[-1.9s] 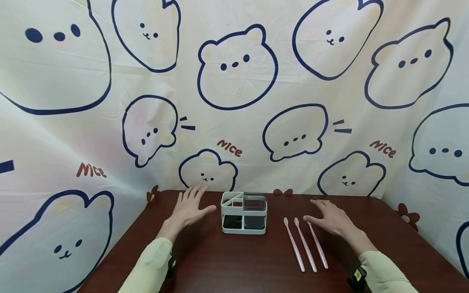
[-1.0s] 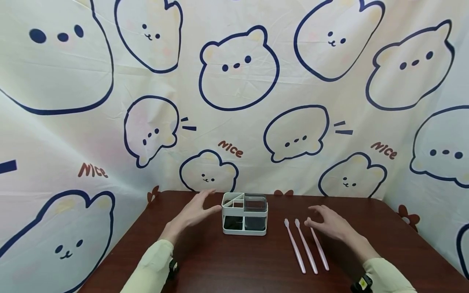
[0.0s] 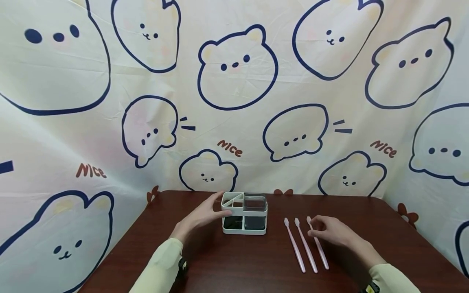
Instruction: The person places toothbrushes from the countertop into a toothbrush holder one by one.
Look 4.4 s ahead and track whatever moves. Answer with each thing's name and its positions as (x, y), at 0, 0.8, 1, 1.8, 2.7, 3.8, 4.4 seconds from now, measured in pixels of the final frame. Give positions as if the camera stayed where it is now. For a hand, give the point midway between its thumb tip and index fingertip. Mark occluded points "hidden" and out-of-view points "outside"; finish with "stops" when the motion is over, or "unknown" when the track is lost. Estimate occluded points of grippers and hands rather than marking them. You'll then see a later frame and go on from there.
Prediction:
pink toothbrush: (318, 243) (318, 243) (318, 243) (318, 243) (317, 233) (300, 199) (289, 187)
right hand: (305, 229) (308, 237) (309, 237) (309, 242) (311, 235) (294, 203) (282, 191)

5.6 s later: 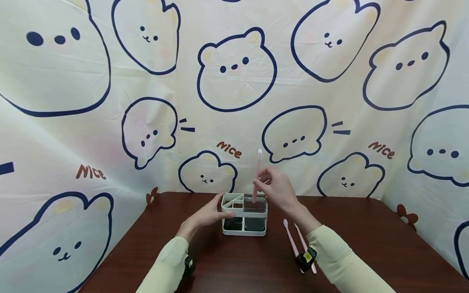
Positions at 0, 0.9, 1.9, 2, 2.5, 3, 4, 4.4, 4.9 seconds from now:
pink toothbrush: (257, 177) (246, 183) (240, 204) (240, 205) (235, 208) stops
right hand: (251, 180) (239, 188) (235, 203) (235, 205) (240, 205) (251, 205) (276, 215) (283, 221) (291, 231)

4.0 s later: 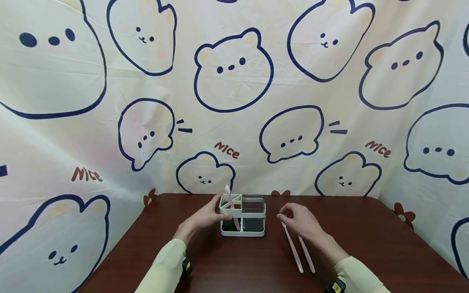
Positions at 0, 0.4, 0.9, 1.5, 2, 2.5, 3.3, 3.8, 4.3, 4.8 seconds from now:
pink toothbrush: (304, 246) (304, 246) (304, 246) (304, 246) (303, 246) (303, 244) (298, 229) (289, 217) (279, 206) (269, 194)
right hand: (274, 216) (281, 222) (289, 231) (295, 240) (296, 244) (295, 241) (290, 226) (282, 214) (273, 204) (263, 196)

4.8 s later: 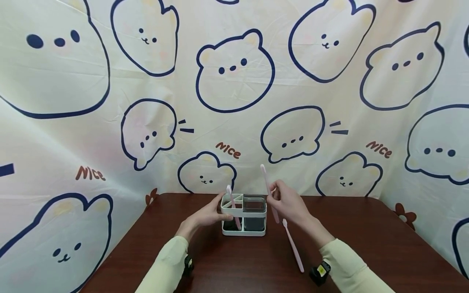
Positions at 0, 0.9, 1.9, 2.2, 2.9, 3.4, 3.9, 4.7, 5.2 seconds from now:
pink toothbrush: (270, 194) (247, 185) (241, 187) (239, 193) (238, 209) stops
right hand: (264, 195) (243, 187) (235, 189) (234, 194) (237, 205) (243, 205) (254, 206) (271, 219) (277, 228)

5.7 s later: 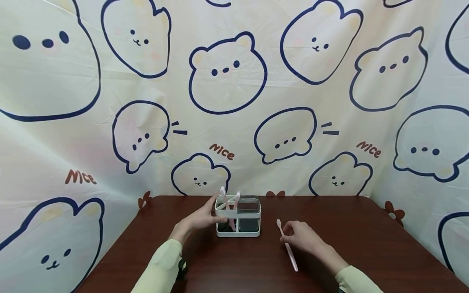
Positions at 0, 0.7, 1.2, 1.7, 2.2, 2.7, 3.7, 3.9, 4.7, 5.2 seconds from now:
pink toothbrush: (287, 245) (290, 245) (287, 240) (282, 230) (279, 219) (271, 206) (249, 187) (246, 186) (238, 188) (235, 197)
right hand: (277, 237) (283, 247) (281, 242) (277, 231) (273, 221) (266, 210) (242, 193) (238, 192) (230, 193) (229, 199)

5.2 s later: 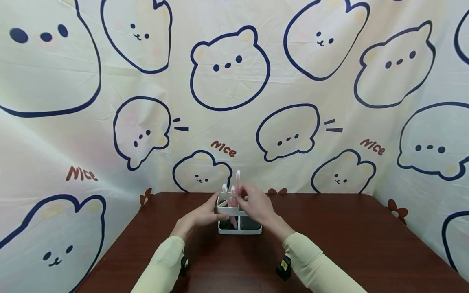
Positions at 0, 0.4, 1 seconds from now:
pink toothbrush: (237, 195) (237, 202) (236, 209)
right hand: (231, 197) (232, 203) (239, 202)

